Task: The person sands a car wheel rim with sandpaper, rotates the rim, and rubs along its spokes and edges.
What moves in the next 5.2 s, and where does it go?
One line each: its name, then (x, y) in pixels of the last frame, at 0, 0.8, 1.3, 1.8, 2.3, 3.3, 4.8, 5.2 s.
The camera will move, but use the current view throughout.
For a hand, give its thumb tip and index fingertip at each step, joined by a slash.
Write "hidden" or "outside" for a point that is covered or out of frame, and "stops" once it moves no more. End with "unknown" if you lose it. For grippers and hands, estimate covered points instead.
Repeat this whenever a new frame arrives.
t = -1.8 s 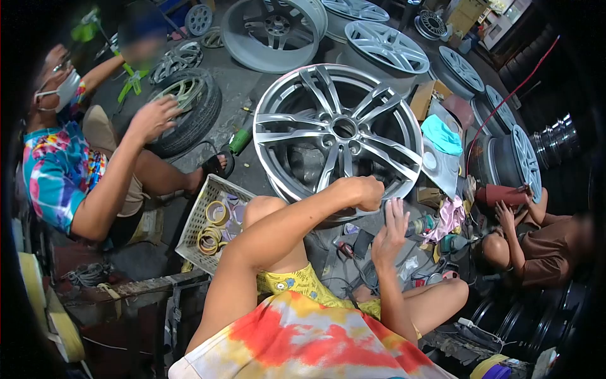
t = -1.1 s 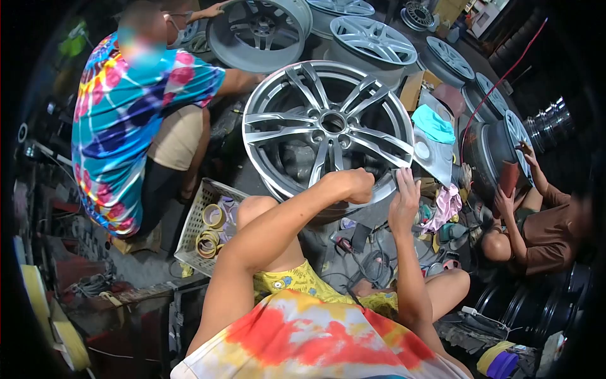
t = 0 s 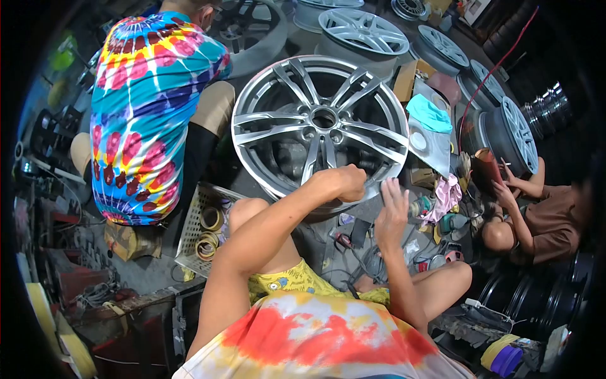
dark sandpaper piece with yellow backing: (390, 172) (353, 208) (372, 190) (360, 198) (410, 196) (457, 217) (408, 190) (415, 193)
left hand: (358, 188)/(351, 187) (342, 196)/(343, 193) (334, 203)/(336, 198) (330, 207)/(332, 202) (330, 216)/(330, 209) (417, 221)/(416, 204) (379, 239)/(378, 214) (388, 209)/(387, 195)
right hand: (389, 203)/(385, 180) (371, 218)/(363, 203) (379, 199)/(372, 186) (374, 212)/(362, 199) (417, 196)/(414, 182) (458, 216)/(455, 203) (416, 189)/(412, 184) (419, 197)/(417, 188)

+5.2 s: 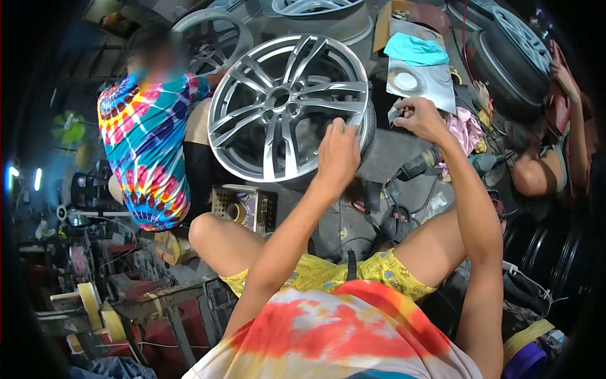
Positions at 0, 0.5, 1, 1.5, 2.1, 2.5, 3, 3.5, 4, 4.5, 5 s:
dark sandpaper piece with yellow backing: (395, 114) (396, 121) (402, 127) (418, 133) (418, 132) (416, 120) (404, 107) (404, 108) (405, 113) (401, 111) (407, 117)
small gray sandpaper scrap: hidden hidden hidden hidden hidden hidden hidden (373, 125) (351, 151) (365, 138) (362, 144)
left hand: (357, 139)/(352, 125) (364, 114)/(342, 126) (355, 136)/(329, 139) (330, 163)/(304, 152) (362, 130)/(335, 128) (340, 139)/(316, 131) (368, 110)/(347, 107) (358, 128)/(378, 117) (329, 150)/(352, 141) (342, 140)/(364, 130) (346, 144)/(356, 136)
right hand: (400, 117)/(398, 108) (404, 118)/(401, 111) (411, 123)/(408, 117) (425, 130)/(423, 126) (427, 128)/(426, 123) (422, 117)/(426, 112) (412, 108)/(414, 101) (400, 112)/(405, 99) (401, 117)/(408, 111) (400, 119)/(407, 114) (406, 121)/(412, 118)

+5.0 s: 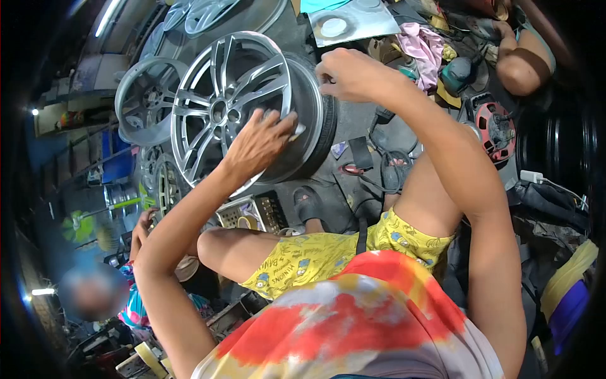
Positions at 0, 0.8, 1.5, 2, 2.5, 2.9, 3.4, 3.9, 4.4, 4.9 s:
dark sandpaper piece with yellow backing: (325, 81) (340, 77) (343, 82) (347, 81) (375, 80) (359, 87) (250, 86) (222, 125) (230, 120) (230, 119)
small gray sandpaper scrap: (297, 130) (299, 117) (293, 127) (292, 162) (270, 187) (261, 175) (188, 135) hidden hidden hidden
left hand: (281, 139)/(289, 125) (283, 131)/(281, 125) (277, 139)/(275, 135) (292, 166)/(282, 166) (271, 195)/(262, 194) (258, 181)/(251, 177) (199, 150)/(198, 148) (207, 137)/(205, 129) (210, 134)/(208, 128) (213, 133)/(211, 126)
right hand: (325, 86)/(332, 79) (340, 84)/(347, 79) (341, 87)/(343, 80) (340, 85)/(344, 78) (367, 82)/(371, 79) (351, 91)/(357, 85) (244, 93)/(250, 82) (237, 130)/(234, 115) (249, 120)/(255, 102) (243, 118)/(250, 101)

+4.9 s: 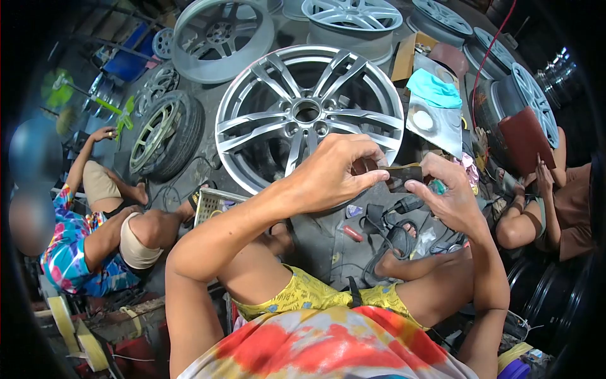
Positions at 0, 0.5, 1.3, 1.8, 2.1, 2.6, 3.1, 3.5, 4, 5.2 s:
dark sandpaper piece with yellow backing: (404, 177) (406, 179) (411, 178) (410, 178) (415, 174) (416, 179) (418, 178) (421, 183) (407, 183) (410, 187)
small gray sandpaper scrap: hidden hidden (386, 168) (383, 164) (386, 159) (388, 166) (389, 172) (397, 180) hidden hidden
left hand: (383, 174)/(380, 164) (383, 176)/(379, 170) (390, 183)/(388, 180) (388, 176)/(382, 173) (392, 169)/(386, 166) (397, 177)/(390, 178) (397, 186)/(388, 184) (398, 179)/(394, 181) (386, 175)/(384, 174) (336, 265)/(331, 256)
right hand: (410, 184)/(425, 178) (409, 188)/(424, 178) (411, 187)/(411, 178) (406, 190)/(407, 178) (406, 189)/(403, 171) (412, 182)/(416, 172) (414, 184)/(417, 175) (418, 207)/(415, 176) (413, 218)/(407, 181) (409, 193)/(412, 172)

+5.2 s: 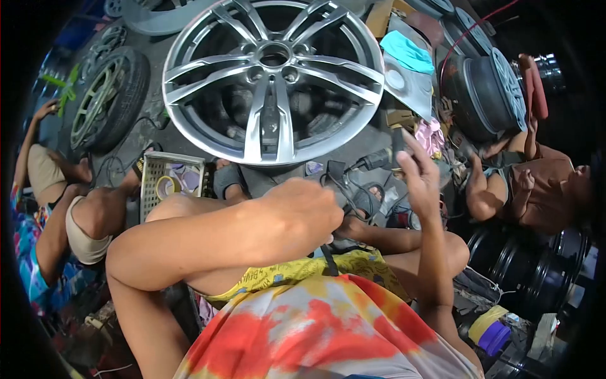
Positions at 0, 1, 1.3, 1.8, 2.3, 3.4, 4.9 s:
dark sandpaper piece with yellow backing: (399, 147) (356, 144) (346, 149) (338, 151) (355, 122) (347, 148) (367, 138)
left hand: (326, 238)/(317, 227) (318, 254)/(321, 246) (314, 249)/(315, 244) (316, 246)/(313, 241) (319, 247)/(316, 239) (319, 255)/(313, 249) (313, 273)/(304, 262)
right hand: (398, 154)/(401, 131) (354, 151)/(351, 127) (343, 155)/(342, 133) (337, 159)/(336, 135) (355, 138)/(355, 117) (353, 151)/(351, 130) (369, 145)/(370, 126)

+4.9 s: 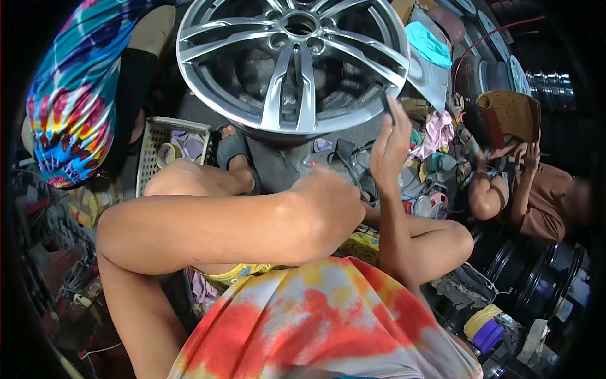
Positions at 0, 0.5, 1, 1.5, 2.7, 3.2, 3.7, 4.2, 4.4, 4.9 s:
dark sandpaper piece with yellow backing: (388, 106) (384, 112) (389, 107) (373, 121) (384, 119) (401, 117) (376, 126) (386, 126) (423, 87) (398, 124)
left hand: (326, 231)/(317, 219) (324, 236)/(320, 224) (327, 234)/(322, 224) (333, 230)/(323, 211) (349, 208)/(339, 189) (355, 191)/(348, 172) (365, 172)/(358, 152) (359, 121)/(343, 106) (363, 125)/(342, 103) (393, 102)/(371, 85)
right hand: (389, 113)/(392, 95) (384, 120)/(387, 102) (381, 115)/(384, 95) (365, 131)/(369, 107) (374, 128)/(379, 105) (377, 119)/(386, 97) (361, 129)/(381, 113) (380, 126)/(389, 111) (423, 94)/(417, 84) (402, 128)/(396, 126)

